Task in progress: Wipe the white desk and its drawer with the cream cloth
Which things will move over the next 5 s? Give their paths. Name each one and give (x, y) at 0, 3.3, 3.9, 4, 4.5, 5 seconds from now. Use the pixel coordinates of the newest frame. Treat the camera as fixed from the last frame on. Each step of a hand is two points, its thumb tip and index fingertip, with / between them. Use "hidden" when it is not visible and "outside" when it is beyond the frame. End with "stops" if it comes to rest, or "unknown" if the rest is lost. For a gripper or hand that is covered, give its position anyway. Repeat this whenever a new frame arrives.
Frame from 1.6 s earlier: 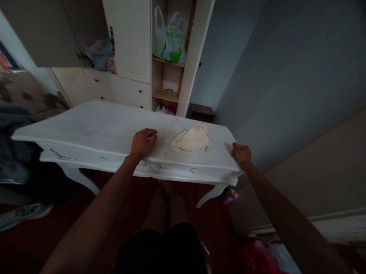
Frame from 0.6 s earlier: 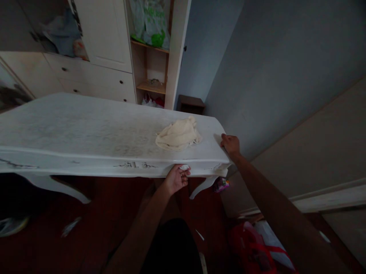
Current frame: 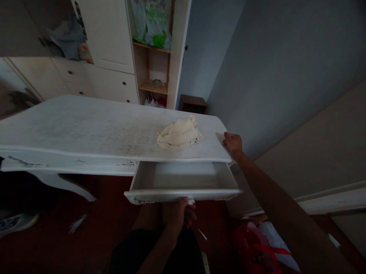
cream cloth: (180, 134) (170, 145) (135, 173) (118, 188) outside (198, 264)
white desk drawer: (184, 184) (188, 210) (190, 208) (189, 212) (191, 207) (183, 204)
left hand: (188, 195)/(194, 207) (189, 250)/(194, 241) (187, 254)/(197, 253) (187, 255)/(196, 254) (187, 253)/(193, 258) (180, 240)/(188, 244)
right hand: (226, 134)/(223, 143) (176, 152)/(175, 139) (139, 180)/(141, 160) (127, 190)/(128, 170) outside/(111, 258) outside/(194, 247)

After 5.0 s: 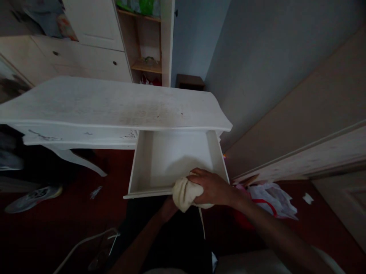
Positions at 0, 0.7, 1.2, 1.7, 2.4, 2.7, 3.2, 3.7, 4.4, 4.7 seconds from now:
cream cloth: (188, 193) (210, 153) (203, 142) (187, 141) (158, 140) (156, 155) (161, 170) (205, 170) (202, 151) (196, 143)
left hand: (177, 190)/(183, 191) (181, 195)/(186, 194) (181, 195)/(186, 195) stops
right hand: (192, 203)/(186, 186) (217, 159)/(204, 153) (199, 146)/(195, 138) (185, 137)/(191, 134) (148, 142)/(149, 132) (148, 162)/(146, 154) (151, 183)/(150, 185) (198, 180)/(195, 181) (202, 156)/(198, 148) (199, 143)/(194, 134)

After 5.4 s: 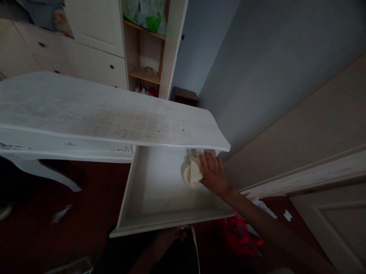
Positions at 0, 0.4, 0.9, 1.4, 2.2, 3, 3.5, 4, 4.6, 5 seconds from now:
cream cloth: (193, 171) (194, 168) hidden hidden (147, 168) (154, 201) (177, 195) (134, 170) (123, 214) (169, 211)
white desk drawer: (173, 190) (174, 189) (172, 190) (171, 190) (179, 189) (182, 185) (182, 188) (183, 191) (183, 186) (177, 187)
right hand: (200, 177)/(198, 157) (199, 172)/(200, 164) unknown

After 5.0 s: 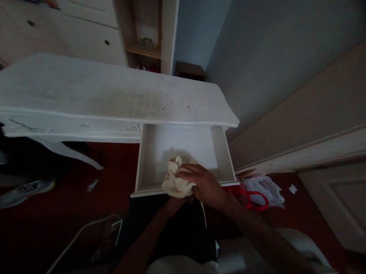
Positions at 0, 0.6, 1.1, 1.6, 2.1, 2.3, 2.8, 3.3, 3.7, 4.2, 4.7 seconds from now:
cream cloth: (178, 179) (212, 165) (204, 141) (201, 142) (196, 157) (199, 152) (199, 148) (200, 166) (210, 152) (199, 78) (187, 97)
white desk drawer: (185, 161) (182, 163) (179, 166) (180, 167) (180, 166) (180, 166) (180, 166) (180, 166) (186, 163) stops
right hand: (196, 184)/(176, 174) (225, 169)/(210, 166) (203, 140)/(199, 140) (200, 140)/(194, 137) (187, 156)/(192, 142) (196, 140)/(203, 134) (197, 133)/(205, 130) (201, 155)/(204, 154) (213, 133)/(210, 139) (208, 63)/(210, 59) (185, 96)/(187, 85)

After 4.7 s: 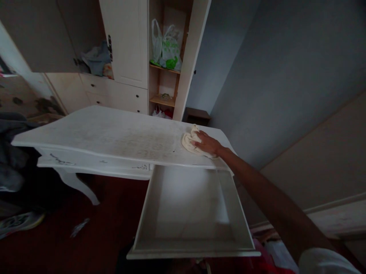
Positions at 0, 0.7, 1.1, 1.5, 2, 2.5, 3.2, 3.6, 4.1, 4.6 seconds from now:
white desk drawer: (193, 212) (192, 210) (194, 208) (195, 207) (199, 205) (199, 194) (194, 176) (193, 173) stops
right hand: (194, 141)/(196, 132) (224, 145)/(222, 147) (224, 147)/(221, 147) (224, 148)/(220, 147) (223, 149)/(220, 149) stops

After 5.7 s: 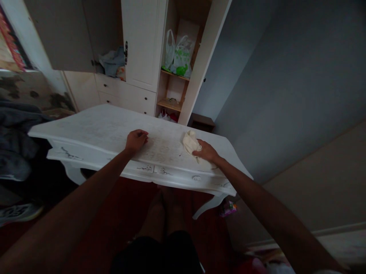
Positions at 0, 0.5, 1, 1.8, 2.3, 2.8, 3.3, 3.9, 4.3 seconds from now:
cream cloth: (194, 146) (168, 177) (152, 176) (188, 189) (223, 193) (205, 187) (184, 183) (166, 183) (190, 191)
right hand: (193, 153)/(193, 142) (174, 192)/(171, 173) (158, 187)/(155, 171) (195, 200)/(192, 183) (231, 200)/(231, 185) (211, 187)/(214, 178) (186, 188)/(193, 174) (169, 191)/(173, 175) (197, 201)/(196, 184)

